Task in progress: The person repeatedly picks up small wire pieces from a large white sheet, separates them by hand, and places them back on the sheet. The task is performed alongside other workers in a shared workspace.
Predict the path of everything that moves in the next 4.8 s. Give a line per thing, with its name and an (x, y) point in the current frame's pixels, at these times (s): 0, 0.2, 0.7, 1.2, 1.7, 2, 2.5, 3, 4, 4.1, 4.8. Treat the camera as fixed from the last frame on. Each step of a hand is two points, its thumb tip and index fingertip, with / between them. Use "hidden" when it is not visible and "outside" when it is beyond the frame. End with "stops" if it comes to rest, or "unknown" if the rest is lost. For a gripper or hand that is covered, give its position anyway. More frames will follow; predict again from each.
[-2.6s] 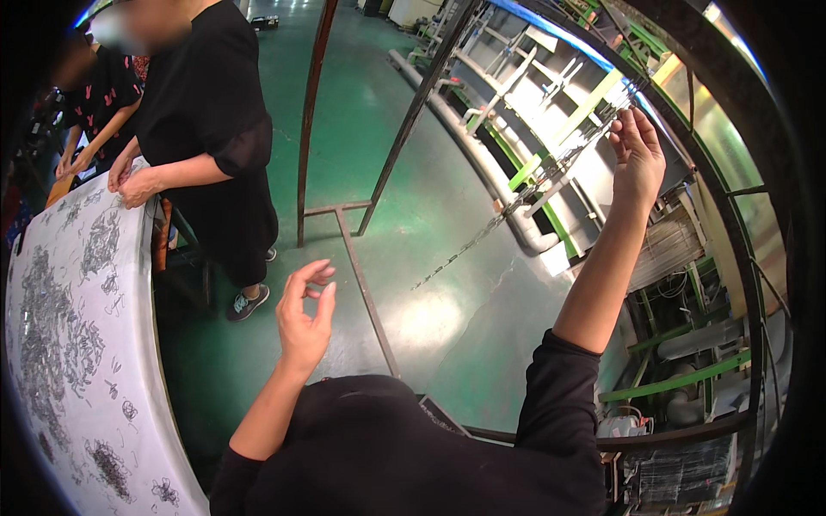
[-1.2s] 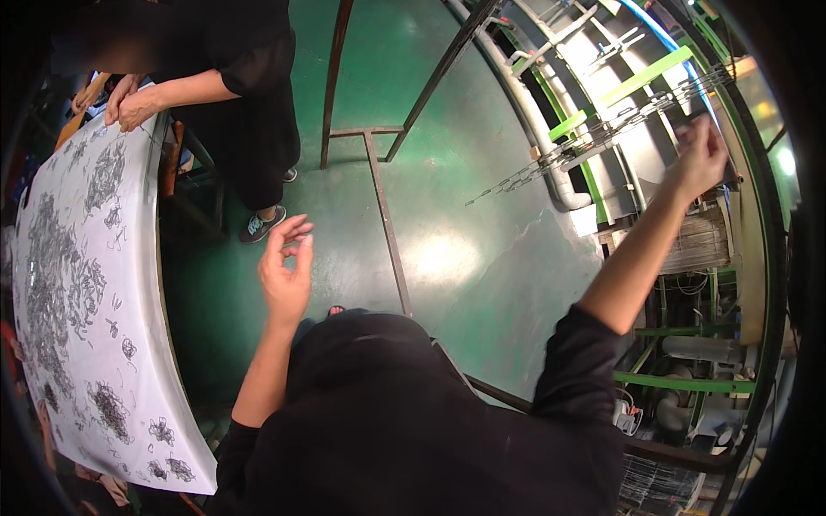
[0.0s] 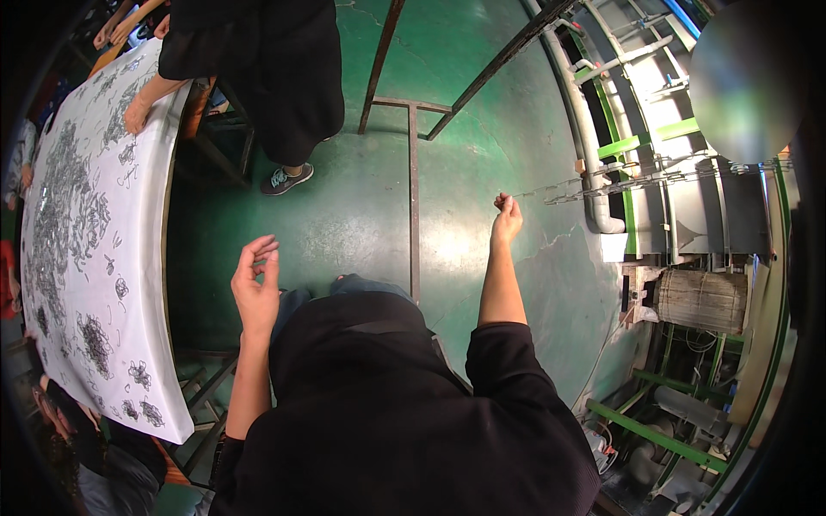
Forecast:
short chain of wire hooks and metal clips: hidden hidden hidden hidden (143, 284) (131, 265) (120, 286) (138, 245) (108, 266) (107, 273) (106, 333)
small wire hook: hidden hidden hidden hidden (122, 300) (108, 316) (120, 339) (120, 339) (120, 339) (120, 339) hidden
left hand: (273, 254)/(271, 238) (277, 251)/(275, 236) (286, 251)/(285, 236) (203, 250)/(207, 247) (130, 291)/(135, 290) (123, 313)/(116, 316) (139, 376)/(136, 381) (123, 271)/(117, 269) (102, 270)/(104, 267) (99, 278)/(101, 275) (94, 347)/(91, 347)
right hand: (510, 196)/(501, 194) (509, 194)/(500, 197) (460, 196)/(451, 209) (214, 257)/(227, 269) (138, 283)/(149, 279) (131, 263)/(143, 262) (115, 283)/(126, 283) (140, 245)/(153, 254) (107, 258)/(119, 266) (105, 266)/(117, 273) (112, 323)/(124, 325)

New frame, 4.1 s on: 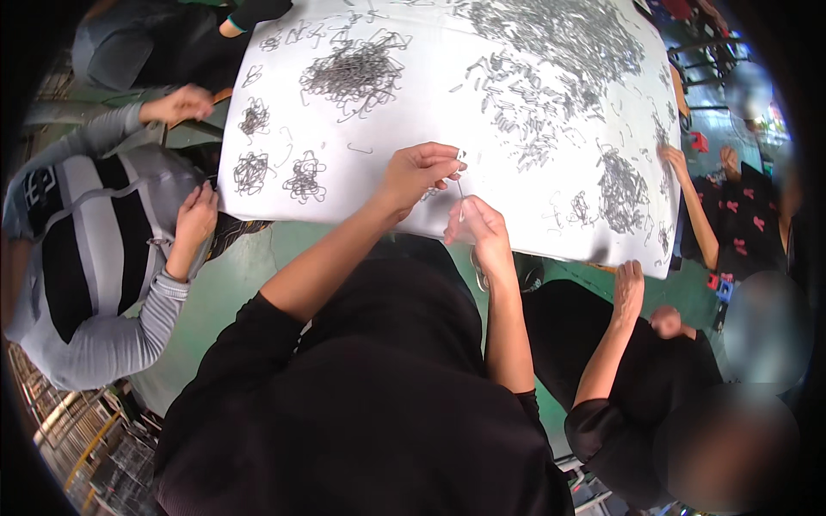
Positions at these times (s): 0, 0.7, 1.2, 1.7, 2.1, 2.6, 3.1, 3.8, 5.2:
short chain of wire hooks and metal clips: (460, 188) (374, 162) (346, 157) (479, 170) (541, 183) (531, 196) (476, 162) (429, 123) (348, 200)
small wire hook: (361, 150) hidden hidden (491, 171) hidden hidden hidden hidden hidden
small metal clip: hidden hidden hidden hidden (494, 185) (484, 185) (488, 135) hidden hidden
left hand: (457, 163)/(459, 158) (358, 148)/(357, 135) (346, 163)/(346, 152) (471, 176)/(478, 161) (507, 167)/(513, 157) (492, 169)/(491, 162) (487, 136)/(492, 127) (410, 126)/(416, 113) (381, 236)/(385, 218)
right hand: (470, 199)/(454, 215) (386, 165)/(380, 181) (383, 153)/(389, 149) (499, 167)/(494, 168) (564, 183)/(567, 182) (556, 194)/(560, 195) (481, 160)/(483, 163) (436, 133)/(439, 126) (391, 109)/(368, 94)

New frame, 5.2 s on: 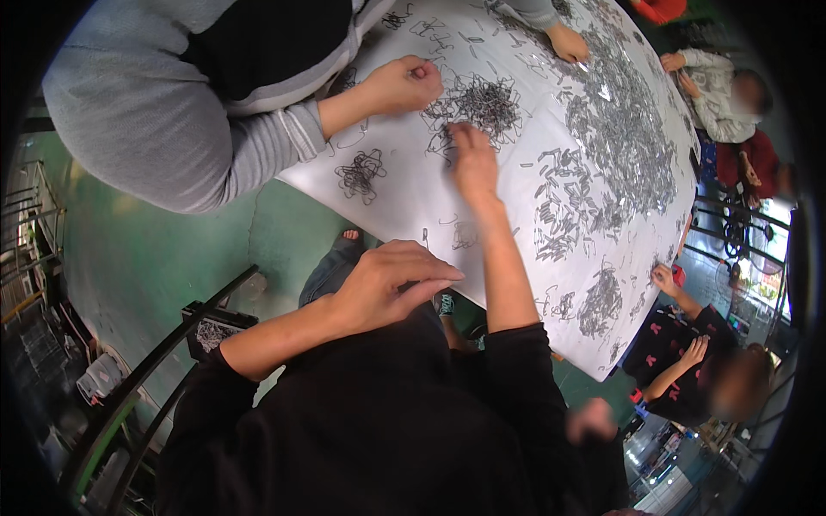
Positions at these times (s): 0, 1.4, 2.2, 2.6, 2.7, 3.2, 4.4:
short chain of wire hooks and metal clips: (427, 240) hidden hidden (390, 297) (403, 292) (487, 301) (520, 276)
small wire hook: hidden hidden hidden (449, 153) (461, 180) (506, 308) (540, 279)
left hand: (442, 286)/(455, 274) (385, 321)/(398, 315) (354, 304)/(361, 292) (378, 299)/(389, 291) (390, 295)/(400, 288) (475, 301)/(494, 281) (528, 227)/(527, 221)
right hand: (464, 155)/(454, 131) (483, 188)/(489, 187) (421, 142)/(427, 142) (441, 161)/(444, 165) (457, 185)/(452, 186) (502, 315)/(501, 310) (533, 280)/(538, 281)

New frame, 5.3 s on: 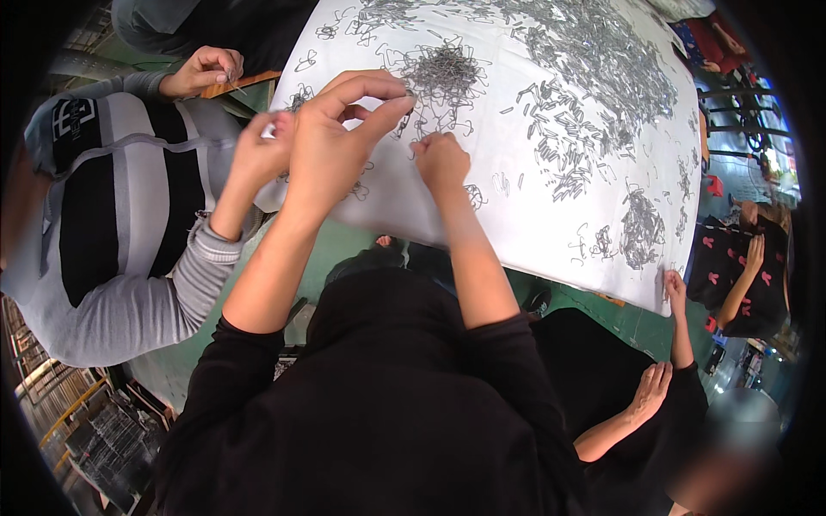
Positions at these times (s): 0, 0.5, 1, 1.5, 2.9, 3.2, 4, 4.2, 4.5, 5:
short chain of wire hooks and metal clips: (405, 119) (446, 148) (544, 195) (577, 278) (454, 285) hidden hidden hidden (453, 296) (488, 295)
small wire hook: hidden (476, 137) (557, 187) (617, 292) hidden hidden hidden hidden hidden hidden
small wire hook: hidden hidden hidden hidden hidden hidden (449, 131) (483, 156) (486, 275) (495, 298)
left hand: (403, 108)/(405, 98) (440, 156)/(441, 142) (531, 200)/(535, 188) (519, 182)/(525, 174) (451, 291)/(456, 284) (440, 287)/(441, 277) (437, 290)/(436, 282) (436, 293)/(437, 286) (444, 296)/(449, 290) (476, 298)/(481, 290)
right hand: (421, 151)/(426, 142) (475, 153)/(474, 150) (554, 192)/(558, 194) (599, 289)/(611, 292) (485, 246)/(490, 235) (415, 155)/(420, 130) (453, 131)/(453, 130) (477, 165)/(478, 165) (476, 284)/(479, 279) (493, 301)/(496, 302)

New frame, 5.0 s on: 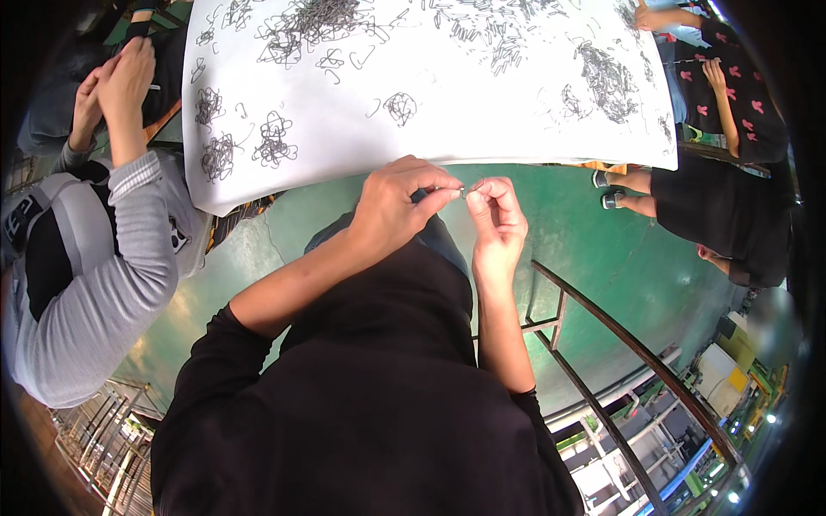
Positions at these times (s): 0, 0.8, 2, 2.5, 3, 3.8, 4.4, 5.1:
short chain of wire hooks and metal clips: (461, 190) hidden (423, 188) (429, 189) (445, 192) (480, 178) (457, 195) (434, 185)
small wire hook: hidden hidden hidden (390, 74) (467, 193) (506, 188) (477, 196) hidden
left hand: (450, 198)/(451, 187) (427, 79)/(427, 76) (417, 195)/(424, 185) (422, 195)/(424, 182) (435, 196)/(439, 170) (428, 91)/(429, 85) (425, 90)/(427, 85) (431, 177)/(433, 173)
right hand: (469, 192)/(473, 193) (484, 186)/(489, 186) (435, 135)/(436, 130) (397, 76)/(399, 72) (467, 197)/(468, 193) (494, 192)/(502, 186) (467, 197)/(472, 193) (429, 195)/(435, 190)

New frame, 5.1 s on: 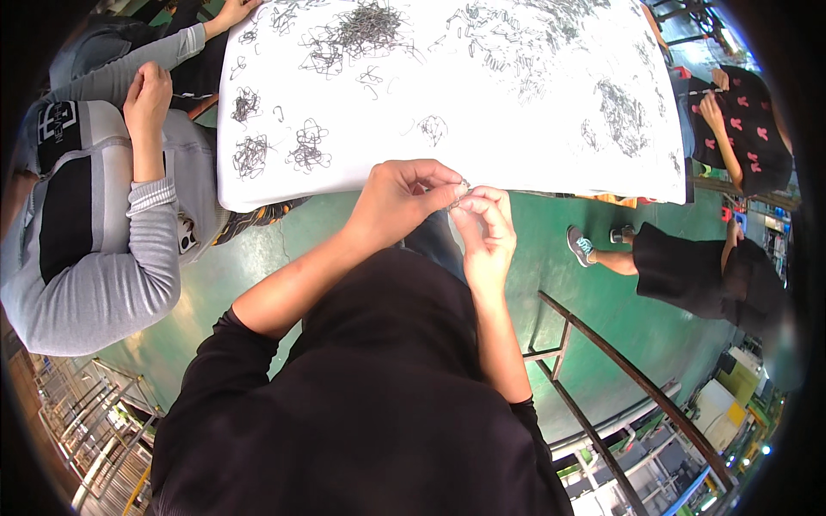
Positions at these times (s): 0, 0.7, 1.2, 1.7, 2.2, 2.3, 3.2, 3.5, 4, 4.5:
short chain of wire hooks and metal clips: (457, 200) (458, 194) (459, 208) (467, 217) (484, 210) (486, 209) (472, 196) (466, 197) (452, 206) (448, 202)
small wire hook: hidden hidden (454, 80) (485, 214) (506, 219) (508, 222) hidden hidden hidden hidden
left hand: (455, 191)/(457, 189) (448, 199)/(453, 187) (452, 214)/(457, 206) (457, 224)/(463, 212) (470, 205)/(479, 190) (459, 163)/(465, 149) (474, 171)/(472, 168) (464, 196)/(467, 185) (448, 212)/(447, 201) (446, 209)/(443, 198)
right hand: (452, 209)/(457, 205) (469, 165)/(467, 153) (454, 84)/(458, 84) (490, 220)/(513, 204) (500, 225)/(530, 228) (504, 225)/(533, 228) (479, 207)/(499, 208) (469, 209)/(488, 204) (387, 80)/(387, 78) (398, 77)/(401, 73)

